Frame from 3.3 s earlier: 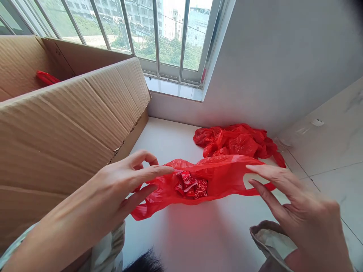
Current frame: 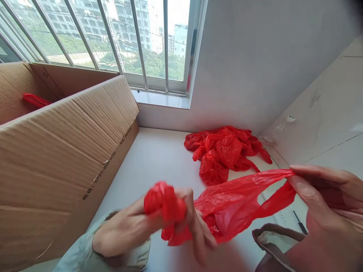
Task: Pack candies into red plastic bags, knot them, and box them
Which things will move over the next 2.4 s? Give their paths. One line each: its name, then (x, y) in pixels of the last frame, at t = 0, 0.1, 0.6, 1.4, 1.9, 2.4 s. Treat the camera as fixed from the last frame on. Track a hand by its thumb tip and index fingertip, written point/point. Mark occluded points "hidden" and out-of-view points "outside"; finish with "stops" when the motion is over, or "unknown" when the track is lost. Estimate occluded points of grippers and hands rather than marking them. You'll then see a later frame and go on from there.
red plastic bag with candies: (218, 210) (213, 223) (198, 216) (178, 207) (182, 220) (188, 216)
left hand: (192, 205)/(176, 236) (186, 168)/(175, 191) unknown

